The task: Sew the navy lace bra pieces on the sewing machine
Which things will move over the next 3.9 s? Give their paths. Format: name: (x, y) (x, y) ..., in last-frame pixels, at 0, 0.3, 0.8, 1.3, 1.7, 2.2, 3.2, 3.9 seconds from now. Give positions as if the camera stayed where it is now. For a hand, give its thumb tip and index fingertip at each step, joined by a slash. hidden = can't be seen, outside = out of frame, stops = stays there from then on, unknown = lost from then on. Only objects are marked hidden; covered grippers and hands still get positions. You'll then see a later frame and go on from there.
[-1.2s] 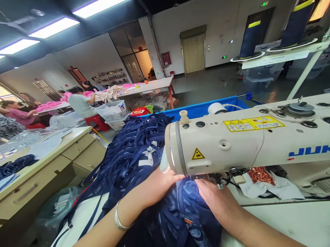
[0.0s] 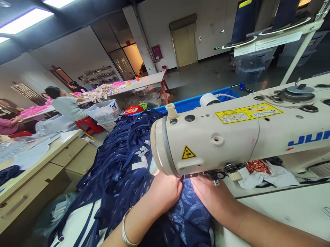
right hand: (200, 182)/(189, 179) (201, 181)/(191, 176) (202, 176)/(194, 174) (209, 174)/(195, 171) (215, 183)/(194, 176) (216, 183)/(195, 175) (206, 176)/(196, 176) (203, 176)/(191, 175)

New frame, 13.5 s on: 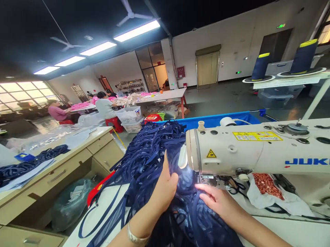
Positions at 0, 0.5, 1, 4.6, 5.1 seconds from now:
navy lace bra piece: (191, 202) (195, 207) (203, 210) (203, 205) (204, 206)
right hand: (201, 196)/(194, 187) (211, 190)/(199, 182) (220, 190)/(204, 182) unknown

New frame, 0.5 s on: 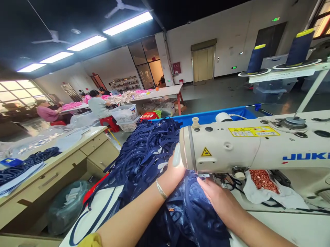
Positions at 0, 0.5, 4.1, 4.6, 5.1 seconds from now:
navy lace bra piece: (191, 206) (199, 209) (199, 204) stops
right hand: (207, 187)/(195, 180) (216, 188)/(200, 180) unknown

